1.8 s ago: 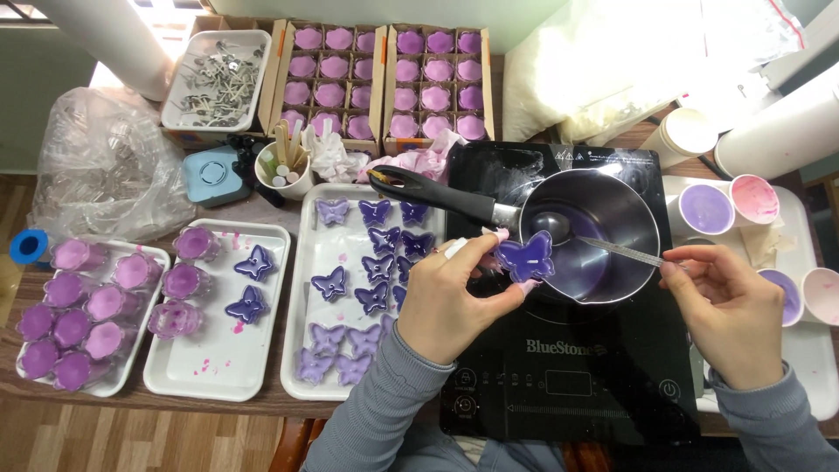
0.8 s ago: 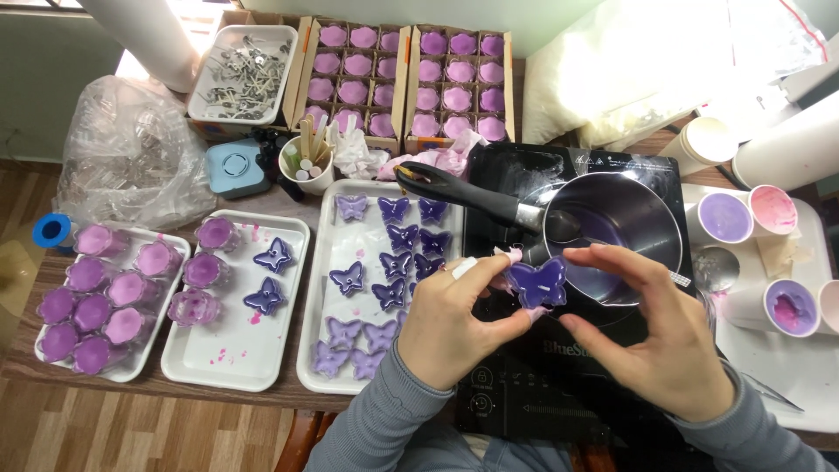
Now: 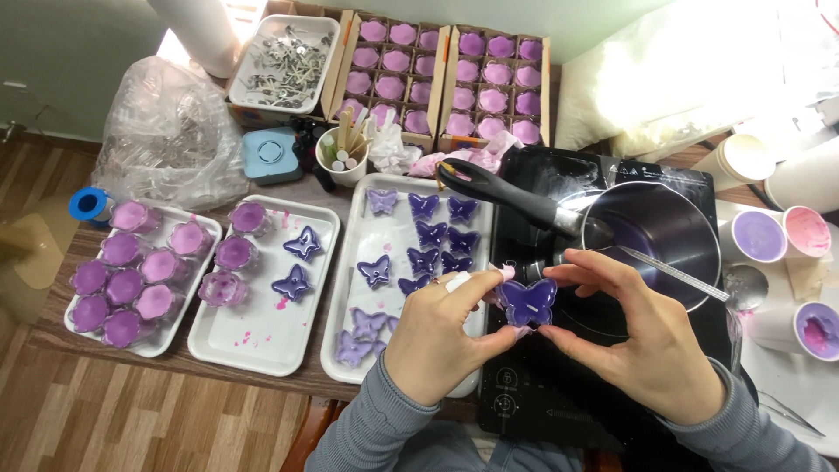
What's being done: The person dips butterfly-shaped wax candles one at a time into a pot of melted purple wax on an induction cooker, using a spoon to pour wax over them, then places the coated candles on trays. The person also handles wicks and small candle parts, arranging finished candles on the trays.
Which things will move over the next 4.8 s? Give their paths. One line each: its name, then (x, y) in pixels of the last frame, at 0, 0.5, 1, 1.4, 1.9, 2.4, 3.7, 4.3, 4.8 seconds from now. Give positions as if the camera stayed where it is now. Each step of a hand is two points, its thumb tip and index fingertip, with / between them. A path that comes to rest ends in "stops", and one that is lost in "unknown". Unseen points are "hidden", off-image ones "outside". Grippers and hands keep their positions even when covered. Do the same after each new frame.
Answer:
dark purple butterfly candle: (527, 302) (476, 301) (420, 286) (397, 268) (395, 236) (398, 227) (396, 234) stops
left hand: (517, 332)/(505, 271) (455, 329)/(442, 271) (391, 312)/(380, 257) (370, 288)/(356, 241) (366, 258)/(355, 221) (360, 244)/(366, 231) (360, 253)/(356, 235) (360, 242)/(362, 220) (354, 230)/(356, 209)
right hand: (548, 331)/(574, 245) (486, 331)/(503, 235) (422, 317)/(427, 223) (393, 292)/(391, 210) (386, 253)/(389, 182) (392, 244)/(392, 182) (394, 250)/(385, 199) (407, 255)/(389, 230) (434, 216)/(421, 185)

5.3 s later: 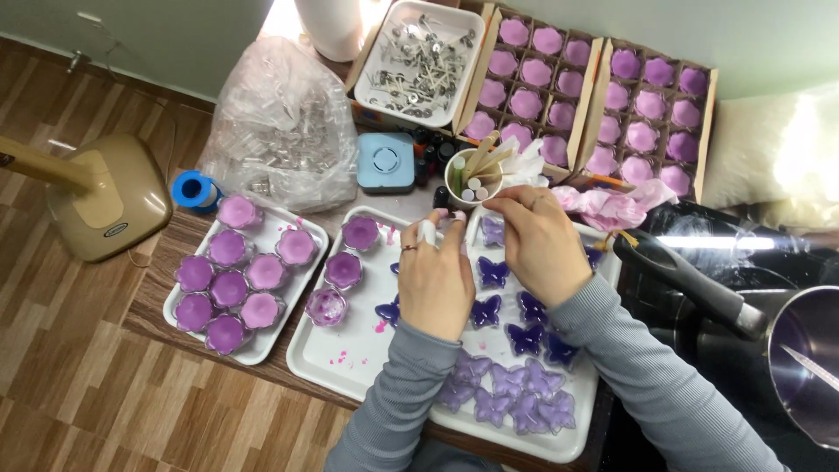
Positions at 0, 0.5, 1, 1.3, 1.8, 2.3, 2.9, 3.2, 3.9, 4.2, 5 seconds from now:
small tube of purple glitter: hidden hidden hidden hidden hidden hidden hidden hidden (461, 210) (504, 278) (589, 402)
small white tube cap: hidden hidden hidden hidden hidden hidden hidden hidden (481, 184) (522, 255) (624, 405)
left hand: (457, 252)/(458, 215) (447, 227)/(457, 190) (448, 219)/(454, 178) (447, 220)/(453, 179) (454, 219)/(461, 187) (443, 221)/(455, 183) (453, 225)/(457, 184) (448, 222)/(455, 190) (470, 230)/(453, 197) (496, 300)/(494, 275) (569, 407)/(581, 380)
right hand: (508, 221)/(489, 202) (507, 207)/(480, 173) (505, 208)/(481, 185) (514, 199)/(494, 167) (475, 192)/(467, 174) (486, 175)/(484, 170) (468, 191)/(466, 173) (462, 196)/(453, 176) (479, 198)/(483, 176) (535, 270)/(533, 252) (629, 421)/(611, 388)

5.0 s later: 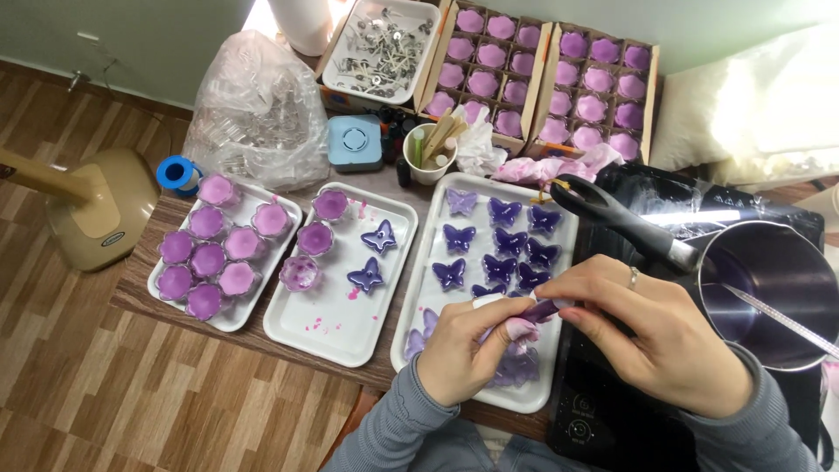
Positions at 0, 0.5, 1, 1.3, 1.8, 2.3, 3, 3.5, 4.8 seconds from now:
small tube of purple glitter: (536, 312) (554, 337) (569, 347) (578, 346) (568, 340) (550, 318) (577, 333) (603, 348) (612, 324)
small white tube cap: (561, 303) (585, 332) (602, 342) (611, 347) (626, 355) (613, 351) (606, 337) hidden hidden
left hand: (522, 323)/(533, 301) (537, 346)/(547, 323) (549, 353)/(560, 331) (553, 355)/(562, 333) (551, 352)/(560, 326) (548, 335)/(545, 313) (574, 346)/(569, 325) (597, 354)/(591, 335) (529, 232)/(530, 198)
right hand: (567, 318)/(548, 288) (585, 349)/(579, 322) (602, 361)/(591, 334) (625, 360)/(618, 334) (620, 368)/(625, 342) (604, 356)/(616, 346) (603, 348)/(615, 339) (594, 353)/(607, 330) (602, 327)/(616, 312)

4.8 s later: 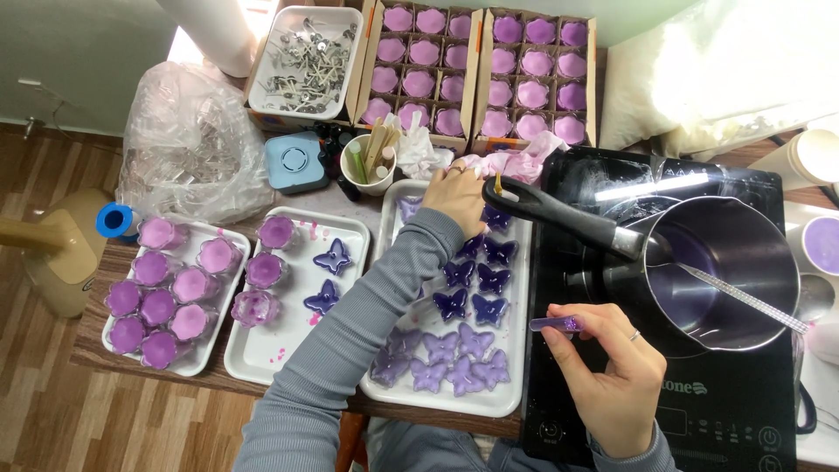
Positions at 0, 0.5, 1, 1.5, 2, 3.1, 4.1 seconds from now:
small tube of purple glitter: (556, 324) (557, 323) (559, 322) (557, 323) (559, 329) (632, 392) (655, 387)
dark purple butterfly candle: (496, 219) (496, 219) (496, 219) (495, 219) (477, 249) (569, 411) (565, 391)
left hand: (484, 228)/(480, 193) (490, 230)/(487, 195) (494, 232)/(486, 199) (492, 232)/(483, 207) (473, 268)/(459, 238) (545, 416)/(541, 384) (558, 404)/(539, 350)
right hand: (547, 328)/(558, 311) (548, 325)/(559, 308) (549, 326)/(562, 310) (548, 327)/(560, 311) (553, 334)/(563, 314) (626, 393)/(636, 376) (645, 386)/(643, 358)

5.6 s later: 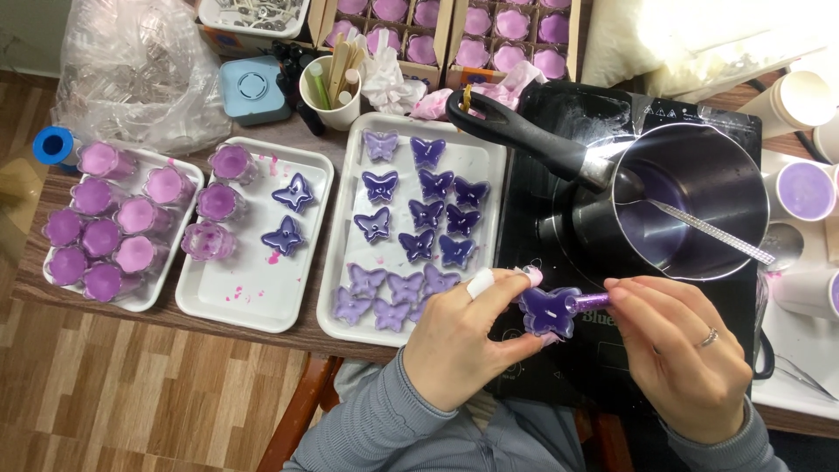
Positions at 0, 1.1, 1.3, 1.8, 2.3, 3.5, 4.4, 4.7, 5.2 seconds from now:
small tube of purple glitter: (594, 300) (598, 303) (594, 305) (598, 306) (594, 314) (590, 316) (584, 302) (576, 303) (570, 305)
right hand: (607, 298)/(617, 283) (619, 305)/(622, 291) (621, 309)/(616, 293) (619, 307)/(623, 288) (616, 314)/(615, 299) (616, 317)/(618, 303) (622, 312)/(609, 291) (618, 310)/(605, 287) (617, 316)/(598, 294)

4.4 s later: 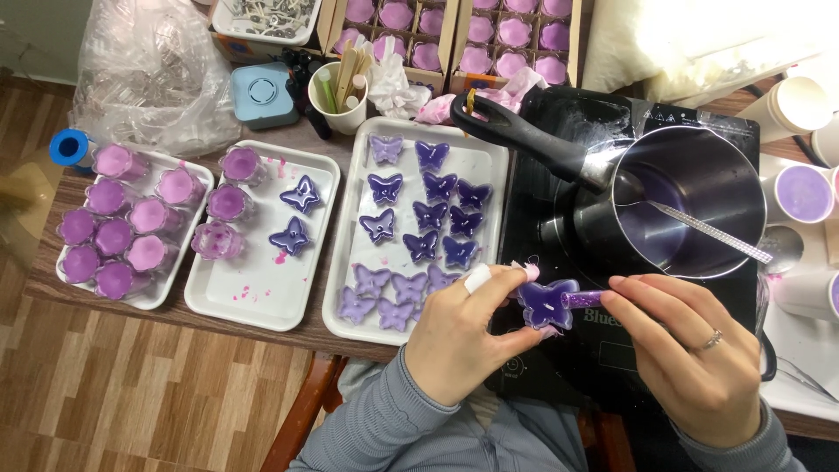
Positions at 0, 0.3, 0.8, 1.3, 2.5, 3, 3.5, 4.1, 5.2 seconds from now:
small tube of purple glitter: (587, 299) (580, 300) (574, 302) (572, 311) (596, 294) (593, 301) (585, 307) (590, 307) (568, 301)

